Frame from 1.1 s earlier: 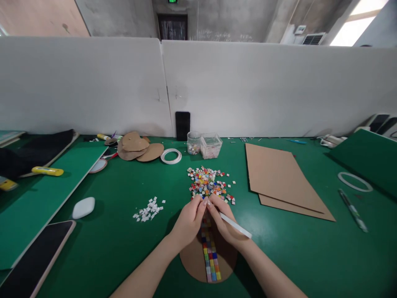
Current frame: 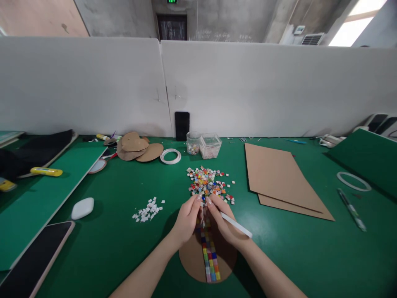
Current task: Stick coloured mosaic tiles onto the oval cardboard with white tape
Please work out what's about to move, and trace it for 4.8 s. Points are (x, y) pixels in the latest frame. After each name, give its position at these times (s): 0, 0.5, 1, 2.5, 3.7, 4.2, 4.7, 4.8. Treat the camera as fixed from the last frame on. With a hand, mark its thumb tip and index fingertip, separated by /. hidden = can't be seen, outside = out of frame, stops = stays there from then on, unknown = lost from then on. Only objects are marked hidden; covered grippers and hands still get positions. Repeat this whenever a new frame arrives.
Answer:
white tape roll: (237, 225) (245, 218) (247, 217) (248, 216) stops
left hand: (201, 197)/(206, 204) (190, 187)/(191, 202) (195, 191)/(194, 200) (195, 192)/(192, 205) (195, 192)/(194, 200) (196, 195)/(197, 203) (193, 195)/(196, 198) (194, 194)/(196, 198)
right hand: (208, 202)/(212, 215) (216, 195)/(212, 197) (220, 192)/(218, 189) (230, 192)/(219, 188) (230, 190)/(222, 186) stops

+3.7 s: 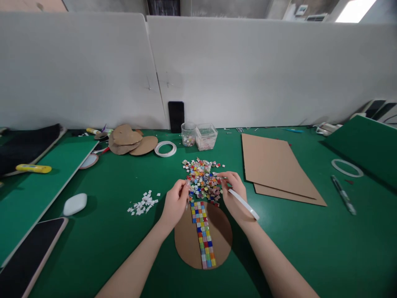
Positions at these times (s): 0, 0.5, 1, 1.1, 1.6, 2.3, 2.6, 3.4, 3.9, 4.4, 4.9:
white tape roll: (244, 204) (244, 203) (245, 203) (245, 203) (247, 203) (242, 202) (241, 202) (241, 202) (235, 204) stops
left hand: (189, 184)/(189, 192) (190, 187)/(192, 195) (188, 187)/(191, 190) (189, 186)/(192, 189) (191, 189)/(194, 192) (190, 188)/(192, 190) (189, 187)/(192, 190) (190, 186)/(193, 182) (191, 188)/(194, 182) (193, 195)/(200, 186) (194, 198)/(203, 188)
right hand: (225, 180)/(217, 177) (224, 181)/(217, 177) (223, 179)/(218, 176) (224, 179)/(219, 176) (224, 178)/(225, 169) (219, 186)/(215, 180) (222, 185)/(215, 177) (215, 184)/(213, 179) (208, 190)/(206, 187) (211, 185)/(208, 188) (215, 181)/(211, 185)

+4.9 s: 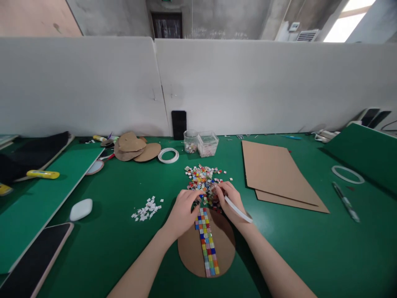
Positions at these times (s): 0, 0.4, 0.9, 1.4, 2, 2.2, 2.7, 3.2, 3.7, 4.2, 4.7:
white tape roll: (239, 209) (239, 210) (238, 212) (238, 213) (231, 225) (233, 223) (235, 224) (232, 225) (233, 226) (236, 218) (236, 208)
small mosaic tile: hidden hidden hidden (188, 191) (200, 198) (200, 200) (202, 198) (202, 197) (203, 197) stops
left hand: (197, 204)/(206, 193) (194, 204)/(205, 194) (189, 205)/(196, 192) (189, 193)/(190, 193) (201, 198)/(199, 197) (201, 198)/(201, 199) (203, 196)/(201, 198) (203, 199)/(203, 197) (204, 198)/(203, 188) (200, 195)/(203, 190) (199, 196)/(197, 197)
right hand: (217, 186)/(214, 191) (216, 187)/(212, 192) (213, 190)/(210, 193) (213, 189)/(210, 193) (198, 208)/(205, 215) (200, 205)/(207, 212) (202, 205)/(204, 210) (202, 204)/(201, 210) (204, 203)/(207, 212) (209, 195)/(210, 210) (211, 193)/(211, 213)

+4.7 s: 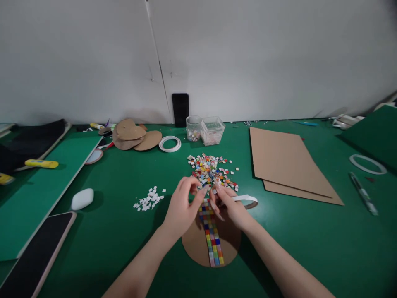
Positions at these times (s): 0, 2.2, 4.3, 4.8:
white tape roll: (244, 202) (243, 237) hidden (245, 236)
small mosaic tile: (210, 188) (213, 196) (214, 202) (214, 197)
left hand: (202, 189)/(200, 189) (209, 203)/(211, 213) (208, 203)/(210, 216) (211, 204)/(211, 216)
right hand: (216, 185)/(216, 206) (210, 204)/(214, 222) unknown

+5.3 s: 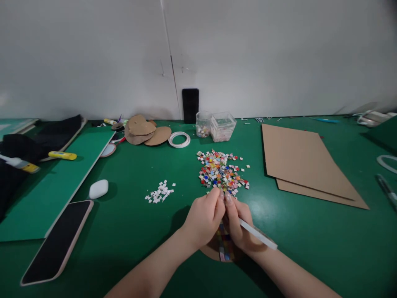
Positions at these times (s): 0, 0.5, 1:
right hand: (227, 206)/(216, 208) (224, 196)/(223, 210) (221, 197)/(225, 210)

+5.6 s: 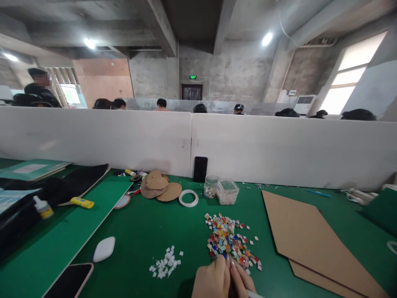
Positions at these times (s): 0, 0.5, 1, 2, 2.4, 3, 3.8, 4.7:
small mosaic tile: (228, 258) (234, 262) (235, 263) (235, 267) hidden hidden hidden hidden
left hand: (224, 264)/(227, 271) (231, 271)/(233, 278) (231, 270)/(235, 281) (231, 271)/(235, 285) (222, 253)/(223, 270) (206, 229)/(205, 253) (196, 223)/(195, 243) (181, 226)/(169, 242)

